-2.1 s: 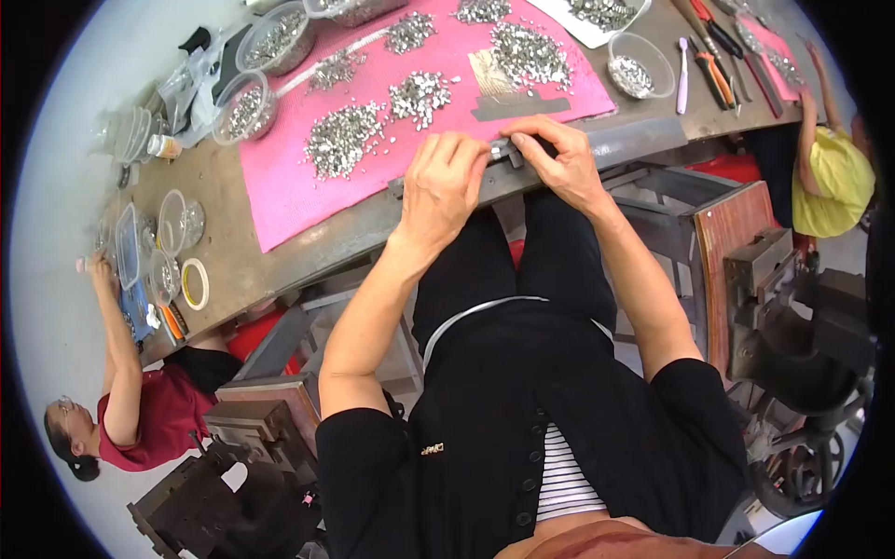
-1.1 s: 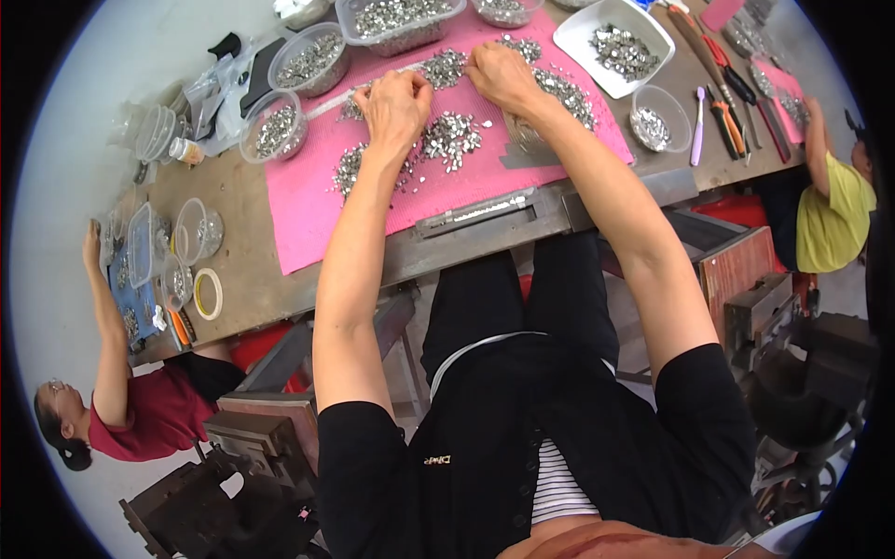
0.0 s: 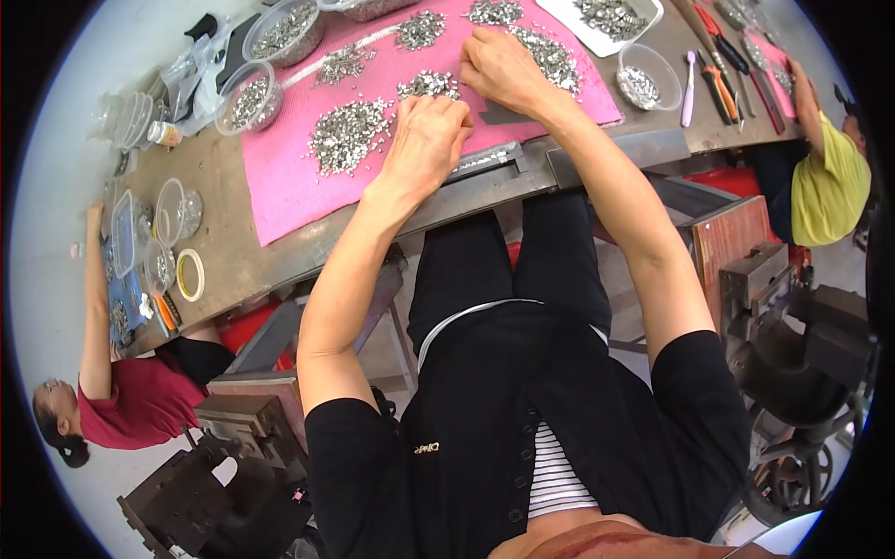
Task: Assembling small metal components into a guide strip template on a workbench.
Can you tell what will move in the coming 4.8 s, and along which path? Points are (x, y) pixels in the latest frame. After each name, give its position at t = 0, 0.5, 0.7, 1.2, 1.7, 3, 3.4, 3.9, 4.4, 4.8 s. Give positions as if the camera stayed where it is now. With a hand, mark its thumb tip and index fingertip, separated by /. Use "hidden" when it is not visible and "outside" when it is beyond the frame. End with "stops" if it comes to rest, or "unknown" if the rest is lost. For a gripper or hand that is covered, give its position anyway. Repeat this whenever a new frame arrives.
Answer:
left hand: (464, 129)/(463, 123) (465, 127)/(460, 121) (465, 126)/(456, 122) (462, 119)/(457, 114) (469, 156)/(466, 151) (500, 102)/(485, 94) (499, 104)/(492, 96) (472, 156)/(464, 148) (477, 160)/(470, 152) (480, 157)/(475, 148)
right hand: (464, 61)/(470, 56) (495, 154)/(496, 150) (490, 156)/(494, 151) (491, 159)/(493, 153) (513, 140)/(510, 135) (539, 131)/(539, 123) (515, 93)/(513, 85) (504, 140)/(506, 135) (502, 153)/(504, 145) (501, 155)/(504, 149)

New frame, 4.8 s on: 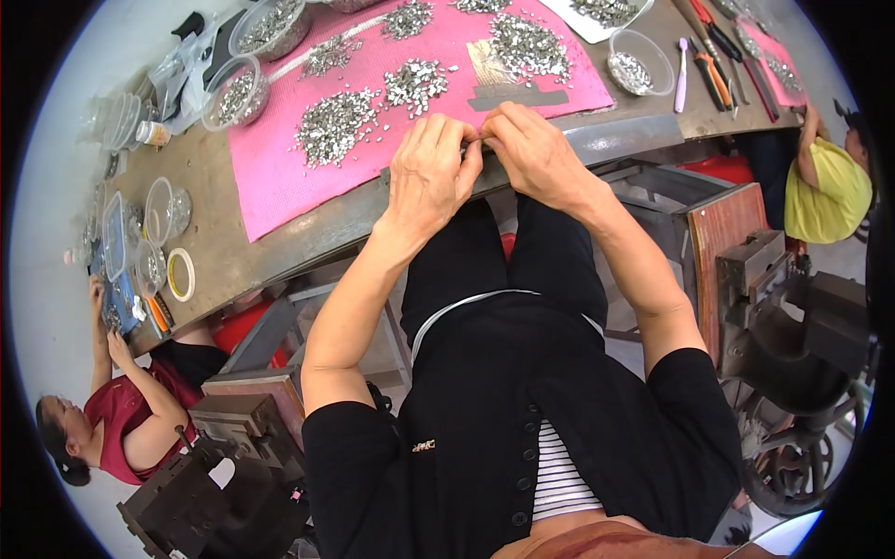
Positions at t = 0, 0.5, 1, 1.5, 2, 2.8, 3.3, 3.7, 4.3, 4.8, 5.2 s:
dark metal guide strip template: (463, 151) (467, 151) (459, 152) (444, 157) (442, 155) (426, 163) stops
left hand: (470, 144)/(465, 134) (473, 150)/(470, 140) (469, 154)/(456, 130) (458, 163)/(442, 137) (460, 161)/(444, 136) (339, 71)/(325, 48) (324, 57)/(324, 50) (410, 102)/(411, 96) (375, 142)/(374, 136) (376, 152)/(379, 143) (384, 149)/(386, 141)
right hand: (491, 141)/(495, 135) (494, 145)/(493, 137) (503, 87)/(500, 78) (485, 114)/(487, 110) (476, 140)/(482, 133) (386, 51)/(384, 47) (366, 45)/(373, 38) (465, 90)/(472, 84) (464, 98)/(465, 92) (445, 157)/(449, 149) (442, 161)/(444, 154)

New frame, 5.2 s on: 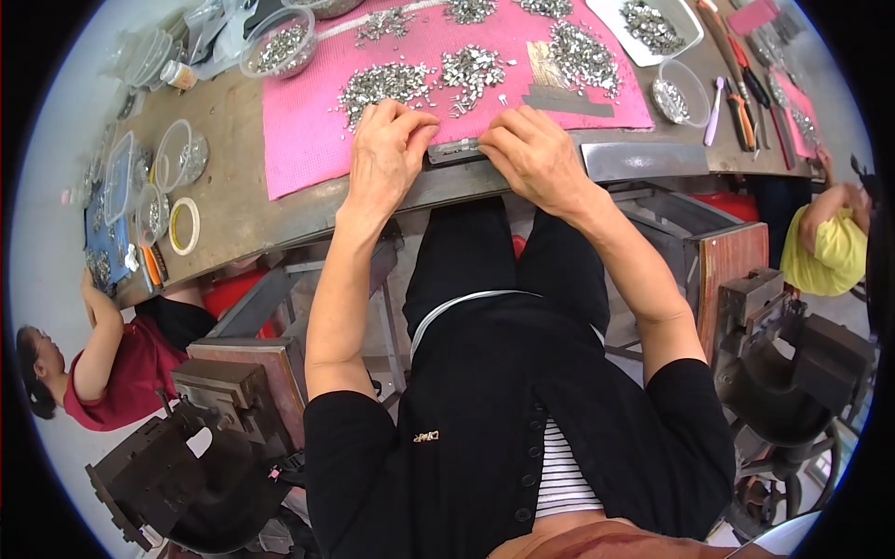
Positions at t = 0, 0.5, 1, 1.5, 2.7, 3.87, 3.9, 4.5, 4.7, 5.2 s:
dark metal guide strip template: (478, 150) (478, 150) (478, 150) (478, 150) (478, 150) (478, 150) (478, 150) (478, 150) (478, 150) (506, 143)
left hand: (428, 128)/(431, 119) (421, 117)/(421, 112) (426, 128)/(427, 123) (450, 138)/(450, 132) (460, 137)/(455, 127) (454, 116)/(448, 109) (455, 116)/(448, 108) (452, 114)/(446, 108) (456, 119)/(451, 113) (491, 140)/(487, 133)
right hand: (486, 150)/(490, 142) (504, 94)/(505, 87) (497, 142)/(500, 136) (498, 142)/(498, 134) (495, 105)/(495, 99) (502, 146)/(501, 137) (501, 146)/(500, 137) (505, 138)/(501, 129) (477, 97)/(476, 83) (502, 103)/(507, 94)

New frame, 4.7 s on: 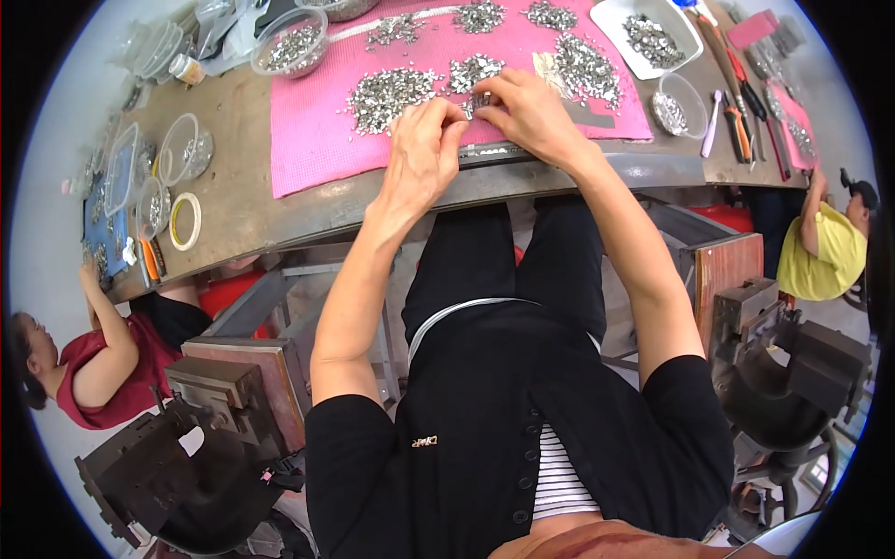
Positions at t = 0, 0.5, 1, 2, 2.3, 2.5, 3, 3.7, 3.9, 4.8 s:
dark metal guide strip template: (484, 154) (509, 149) (519, 152) (485, 154) stops
left hand: (461, 125)/(457, 120) (495, 147)/(491, 140) (507, 154)/(502, 148) (453, 117)/(451, 108) (464, 122)/(469, 110) (458, 119)/(460, 111) (456, 125)/(451, 118) (459, 116)/(454, 111) (462, 117)/(456, 107) (430, 231)/(437, 247)
right hand: (482, 105)/(481, 91) (506, 112)/(511, 103) (503, 115)/(504, 109) (515, 150)/(519, 143) (506, 117)/(499, 109) (474, 96)/(464, 89) (473, 101)/(474, 92) (506, 116)/(511, 108) (508, 120)/(509, 107) (543, 143)/(545, 126)

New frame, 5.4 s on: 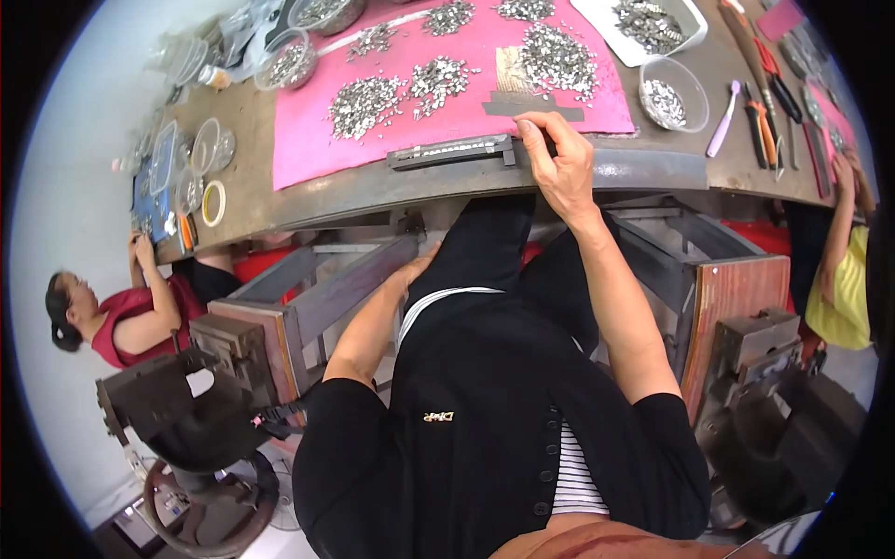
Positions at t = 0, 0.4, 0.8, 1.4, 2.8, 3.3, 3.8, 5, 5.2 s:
dark metal guide strip template: (452, 152) (452, 152) (452, 152) (452, 152) (753, 354) (766, 344) (747, 359) (762, 365) (763, 365)
black spoked press handwheel: (745, 543) (745, 543) (745, 543) (745, 543) (745, 543) (745, 543) (735, 546) outside outside
left hand: (430, 238)/(439, 260) (432, 236)/(446, 256) (434, 248)/(452, 266) (439, 247)/(446, 261) (768, 311)/(780, 313) (785, 329)/(795, 322) (709, 383)/(760, 342) (730, 393)/(776, 355) (732, 393)/(777, 356)
right hand: (521, 124)/(522, 119) (527, 123)/(524, 120) (527, 124)/(522, 122) (526, 123)/(525, 121) (716, 382)/(731, 399) (728, 489)/(737, 511) outside unknown

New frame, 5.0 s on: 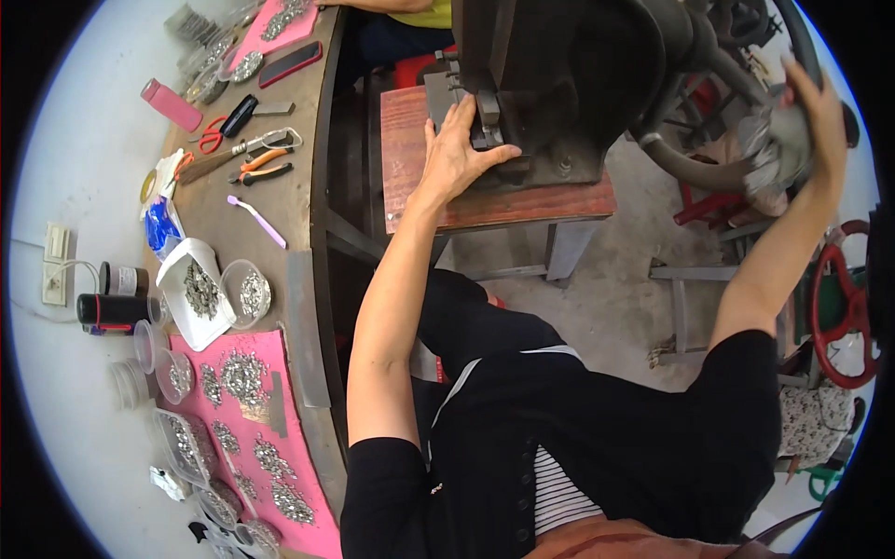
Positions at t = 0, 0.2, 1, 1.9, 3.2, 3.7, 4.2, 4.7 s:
dark metal guide strip template: (478, 119) (477, 118) (488, 132) (330, 409) (318, 446) (315, 446) (309, 427) (309, 427)
black spoked press handwheel: (727, 77) (726, 73) (713, 52) (691, 167) stops
left hand: (516, 156)/(468, 97) (515, 154)/(468, 95) (469, 138)/(457, 93) (344, 424)/(324, 427) (350, 516)/(350, 498) (328, 449)/(299, 458) (282, 422)/(278, 420) (273, 386)/(268, 385)
right hand: (783, 55)/(785, 68) (792, 32)/(788, 43) unknown

